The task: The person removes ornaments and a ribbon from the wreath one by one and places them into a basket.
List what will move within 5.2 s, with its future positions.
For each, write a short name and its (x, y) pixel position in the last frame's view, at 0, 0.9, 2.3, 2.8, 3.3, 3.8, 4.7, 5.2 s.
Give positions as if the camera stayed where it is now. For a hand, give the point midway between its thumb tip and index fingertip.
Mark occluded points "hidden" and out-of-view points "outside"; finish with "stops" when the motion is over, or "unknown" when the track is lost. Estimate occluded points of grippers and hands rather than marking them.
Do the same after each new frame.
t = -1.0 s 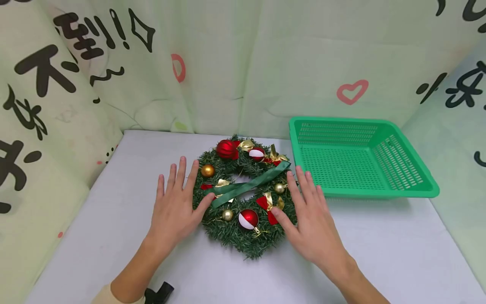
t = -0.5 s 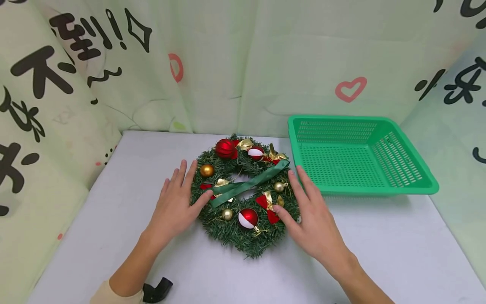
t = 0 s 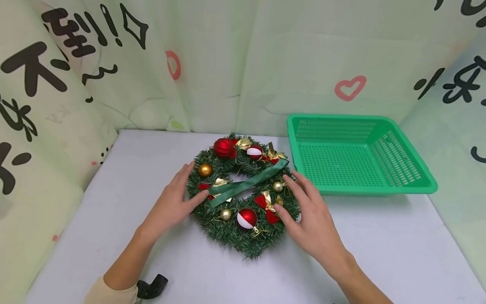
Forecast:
red and white ball ornament: (247, 219) (247, 219) (247, 219) (247, 219) (246, 219) (246, 217) (253, 208) (270, 190)
right hand: (285, 191) (280, 197) (252, 211) (250, 216) (250, 219) (251, 218) (256, 210) (275, 193)

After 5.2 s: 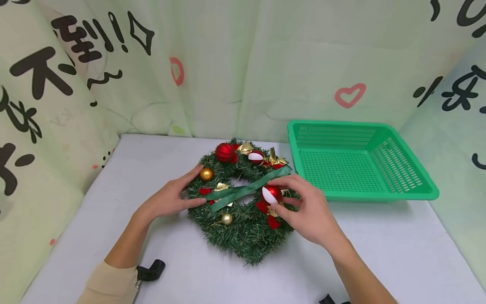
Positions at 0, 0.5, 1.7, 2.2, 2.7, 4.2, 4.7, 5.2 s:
red and white ball ornament: (272, 194) (293, 177) (321, 164) (324, 163) (327, 164) (320, 170) (319, 171) (318, 183)
right hand: (276, 196) (297, 178) (326, 162) (329, 160) (332, 160) (324, 168) stops

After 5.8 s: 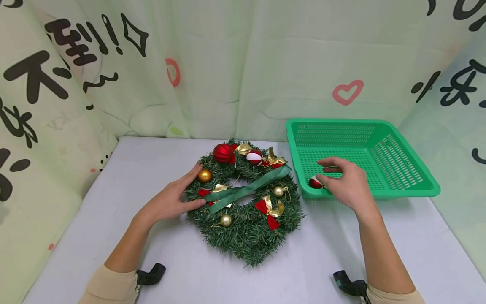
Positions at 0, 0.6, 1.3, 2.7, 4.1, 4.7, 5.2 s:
right hand: (322, 169) (321, 167) (317, 167) (294, 179) (281, 191) stops

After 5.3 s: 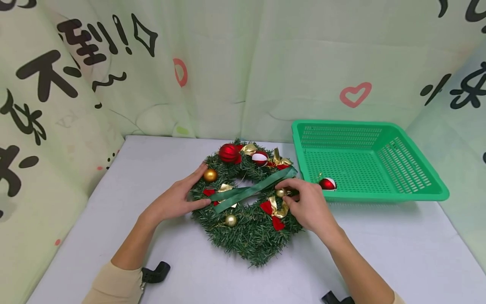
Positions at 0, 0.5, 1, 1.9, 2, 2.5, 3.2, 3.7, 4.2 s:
small pale gold ball ornament: (280, 193) (282, 187) (289, 181) (304, 166) (306, 165) (314, 163) (320, 163) (321, 164) (319, 171)
right hand: (285, 193) (288, 189) (294, 181) (307, 167) (309, 166) (316, 164) (322, 162) (323, 164) (321, 170)

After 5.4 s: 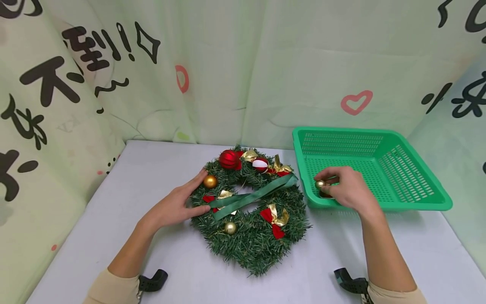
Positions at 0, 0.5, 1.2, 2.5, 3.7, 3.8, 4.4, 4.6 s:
right hand: (321, 183) (320, 184) (321, 184) (323, 180) (319, 173) (318, 173) (302, 177) (294, 180)

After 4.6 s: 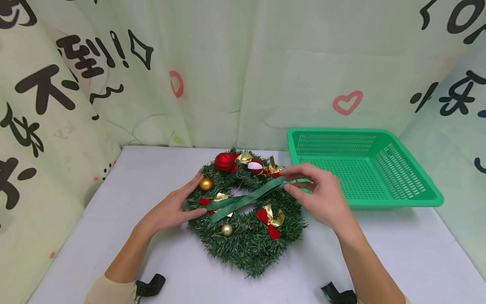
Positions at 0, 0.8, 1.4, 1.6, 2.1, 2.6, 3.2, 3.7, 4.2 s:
right hand: (289, 180) (268, 190) (252, 198) (249, 200) (241, 209) (237, 217) (233, 226) (233, 228) (231, 230)

